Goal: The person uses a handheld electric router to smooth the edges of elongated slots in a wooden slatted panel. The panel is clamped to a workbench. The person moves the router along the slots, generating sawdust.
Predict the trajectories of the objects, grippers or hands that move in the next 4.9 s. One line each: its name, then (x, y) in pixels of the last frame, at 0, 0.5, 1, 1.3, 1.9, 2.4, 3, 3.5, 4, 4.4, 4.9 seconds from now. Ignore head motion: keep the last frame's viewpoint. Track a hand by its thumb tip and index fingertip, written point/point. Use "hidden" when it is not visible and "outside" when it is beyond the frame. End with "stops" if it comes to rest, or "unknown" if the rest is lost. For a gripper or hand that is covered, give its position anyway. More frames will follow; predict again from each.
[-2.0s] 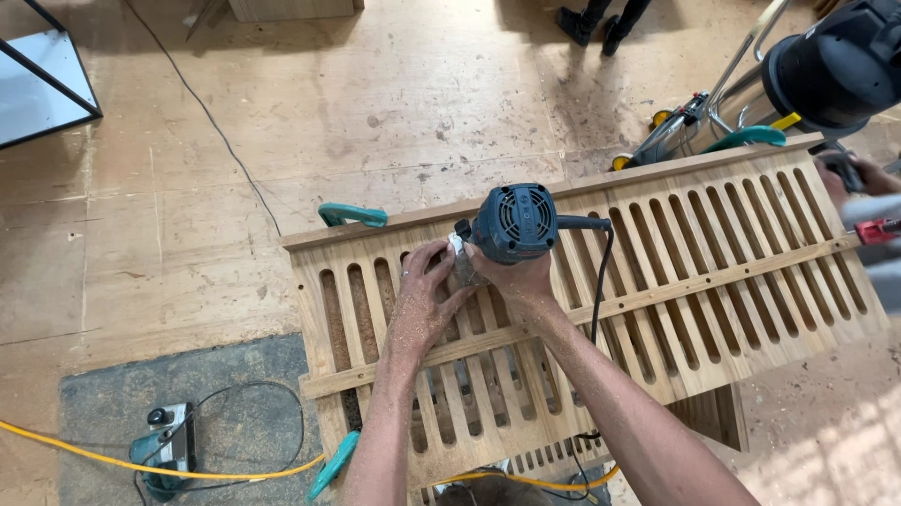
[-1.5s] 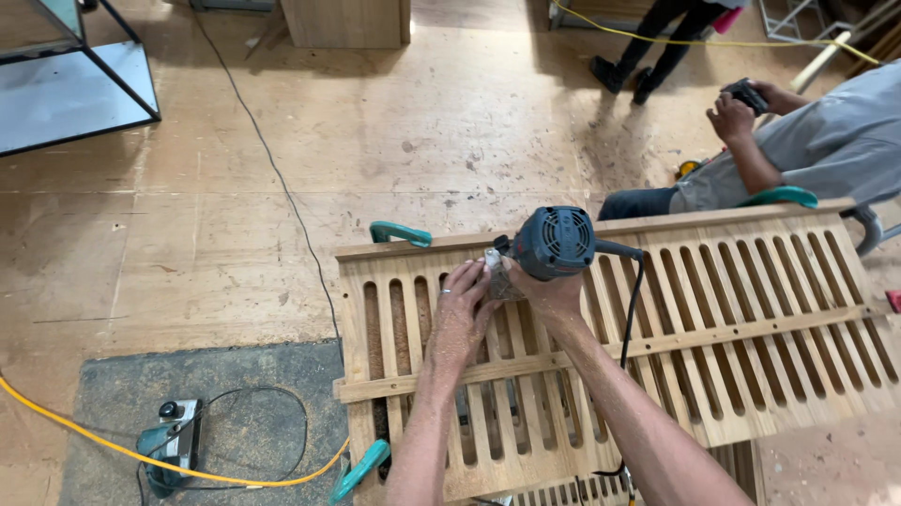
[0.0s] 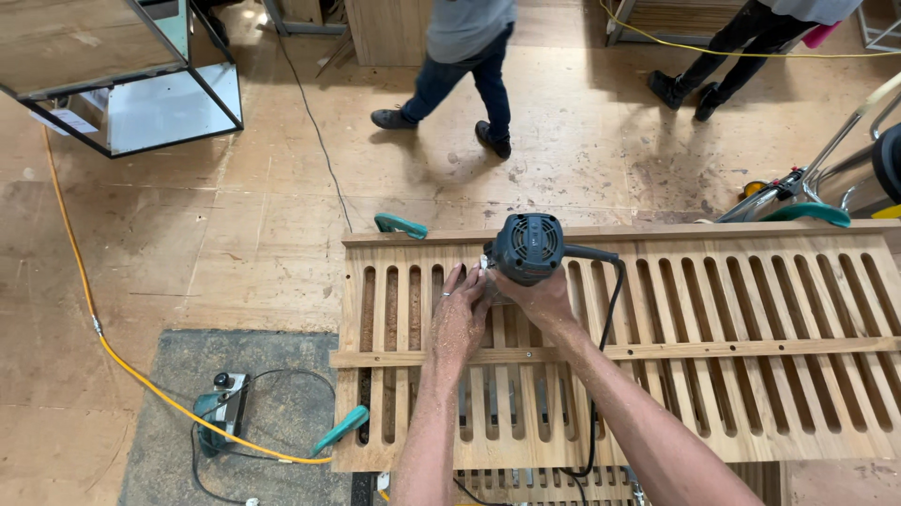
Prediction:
blue handheld electric router: (524, 252) (520, 268) (517, 283) (516, 272) (523, 259) (522, 263) (527, 281) (530, 289) (530, 293) stops
left hand: (491, 302)/(486, 277) (489, 321)/(487, 297) (489, 334)/(491, 317) (487, 332)/(484, 308) (519, 357)/(510, 354) (502, 348)/(490, 343) (519, 375)/(490, 319) (512, 372)/(490, 327) (508, 369)/(491, 331) (504, 368)/(490, 334) (511, 372)/(481, 315)
right hand: (477, 276)/(510, 256) (480, 297)/(511, 265) (473, 310)/(509, 273) (475, 300)/(507, 265) (493, 281)/(502, 268) (491, 284)/(500, 272) (487, 308)/(516, 282) (486, 314)/(519, 287) (488, 318)/(519, 288) stops

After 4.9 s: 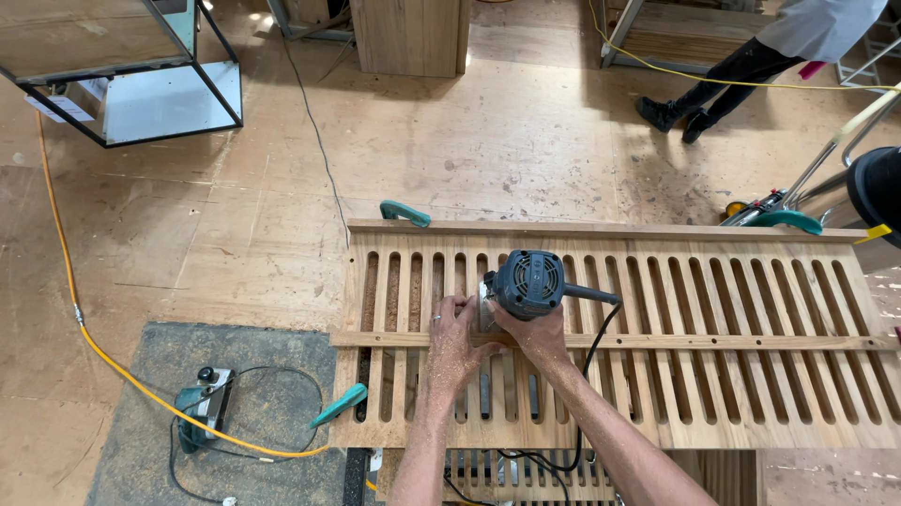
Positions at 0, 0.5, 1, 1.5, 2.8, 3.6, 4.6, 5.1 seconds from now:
blue handheld electric router: (525, 285) (521, 287) (523, 278) (523, 262) (526, 240) (532, 284) (524, 247) (517, 240)
left hand: (505, 354)/(478, 299) (507, 354)/(481, 293) (511, 350)/(482, 298) (513, 349)/(482, 297) (515, 351)/(481, 291) (458, 270)/(510, 245) (485, 277)/(476, 245) (491, 276)/(484, 246)
right hand: (487, 305)/(517, 277) (483, 305)/(514, 280) (480, 294)/(507, 274) (475, 277)/(514, 261) (478, 255)/(523, 236) (492, 292)/(505, 262) (488, 257)/(502, 231) (489, 250)/(494, 240)

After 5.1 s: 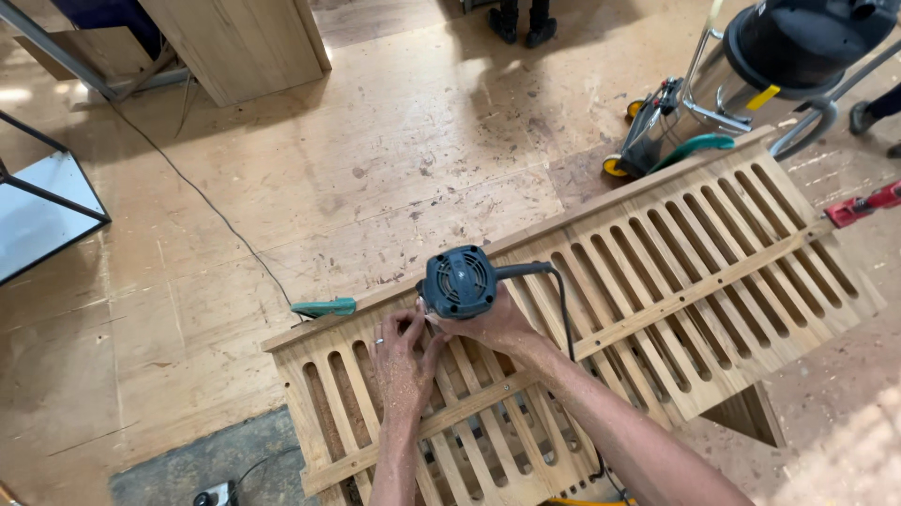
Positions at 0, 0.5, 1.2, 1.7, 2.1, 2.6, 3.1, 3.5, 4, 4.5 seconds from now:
blue handheld electric router: (456, 284) (457, 281) (475, 315) (482, 329) (486, 335) (481, 329) (459, 282) (460, 280) (476, 305) (477, 307)
left hand: (445, 330)/(425, 300) (461, 335)/(436, 314) (469, 372)/(446, 353) (460, 374)/(451, 359) (446, 365)/(446, 365) (430, 364)/(431, 349) (436, 366)/(432, 343) (440, 379)/(441, 343) (442, 379)/(452, 364) (462, 372)/(439, 338)
right hand: (431, 318)/(432, 297) (434, 325)/(447, 292) (439, 358)/(458, 323) (445, 365)/(464, 335) (452, 369)/(472, 337) (434, 360)/(456, 332) (414, 313)/(455, 272) (425, 309)/(445, 271) (430, 342)/(463, 294) (430, 343)/(471, 293)

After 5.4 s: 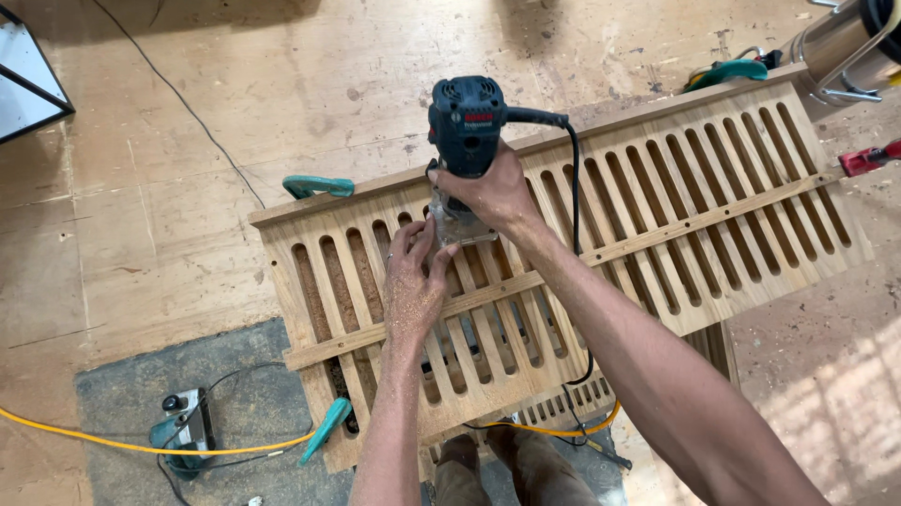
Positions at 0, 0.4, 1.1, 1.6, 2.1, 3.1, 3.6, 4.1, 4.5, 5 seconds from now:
blue handheld electric router: (465, 143) (459, 131) (483, 134) (493, 153) (501, 179) (517, 212) (516, 208) (513, 195) (508, 186) (505, 177)
left hand: (456, 244)/(436, 218) (465, 237)/(444, 213) (485, 235)/(460, 216) (486, 252)/(460, 223) (488, 261)/(466, 230) (487, 266)/(466, 235) (484, 261)/(464, 233) (486, 250)/(459, 224) (482, 242)/(456, 219) (479, 228)/(454, 207)
right hand: (427, 176)/(453, 144) (422, 158)/(458, 135) (449, 161)/(478, 141) (465, 183)/(486, 152) (467, 214)/(491, 174) (470, 235)/(491, 211) (463, 229)/(485, 207) (453, 219)/(477, 184) (453, 211)/(472, 179) (462, 208)/(488, 176)

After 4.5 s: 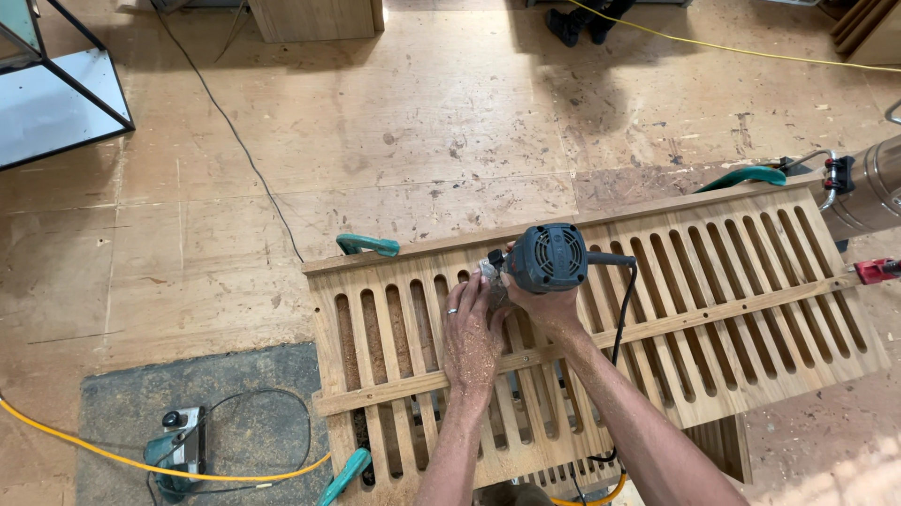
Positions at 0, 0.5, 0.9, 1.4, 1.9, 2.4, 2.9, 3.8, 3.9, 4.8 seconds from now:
blue handheld electric router: (539, 261) (537, 252) (535, 249) (533, 241) (530, 236) (530, 242) (533, 255) (542, 279) stops
left hand: (509, 311)/(487, 285) (508, 298)/(487, 275) (506, 297)/(486, 271) (508, 292)/(488, 266) (507, 294)/(492, 265) (483, 321)/(494, 271) (483, 334)/(494, 286) (496, 358)/(499, 314) (526, 365)/(530, 341) (532, 385)/(504, 309)
right hand: (485, 278)/(506, 250) (493, 275)/(519, 247) (485, 265)/(513, 239) (493, 261)/(507, 237) (503, 267)/(521, 231) (502, 267)/(525, 230) (501, 282)/(524, 247) (510, 303)/(532, 265) stops

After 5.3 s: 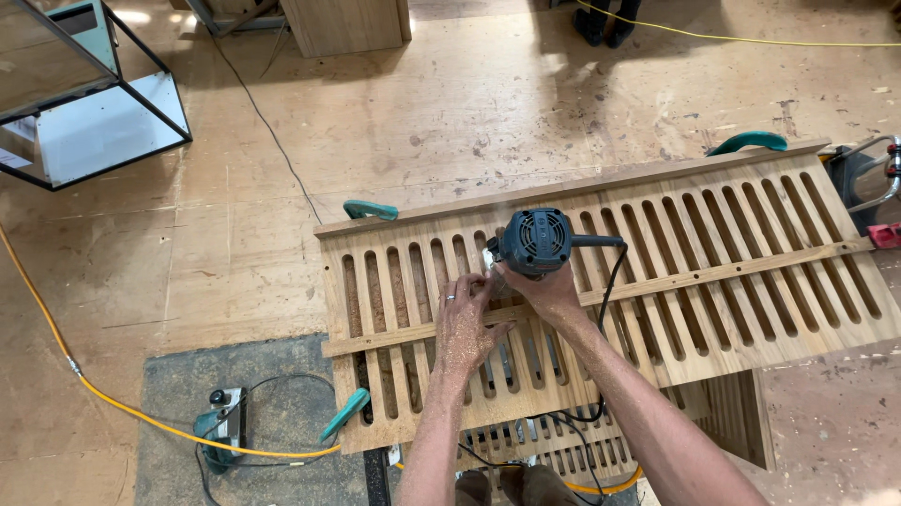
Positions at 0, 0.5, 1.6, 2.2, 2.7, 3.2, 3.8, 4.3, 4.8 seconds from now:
blue handheld electric router: (531, 245) (534, 250) (535, 260) (534, 262) (532, 257) (527, 235) (526, 218) (527, 210) (525, 209)
right hand: (496, 267)/(523, 232) (496, 271)/(525, 233) (498, 278)/(529, 249) (498, 272)/(533, 248) (494, 267)/(524, 242) (487, 248)/(522, 224) (493, 235)/(526, 206) (490, 224)/(525, 197) (479, 226)/(525, 195)

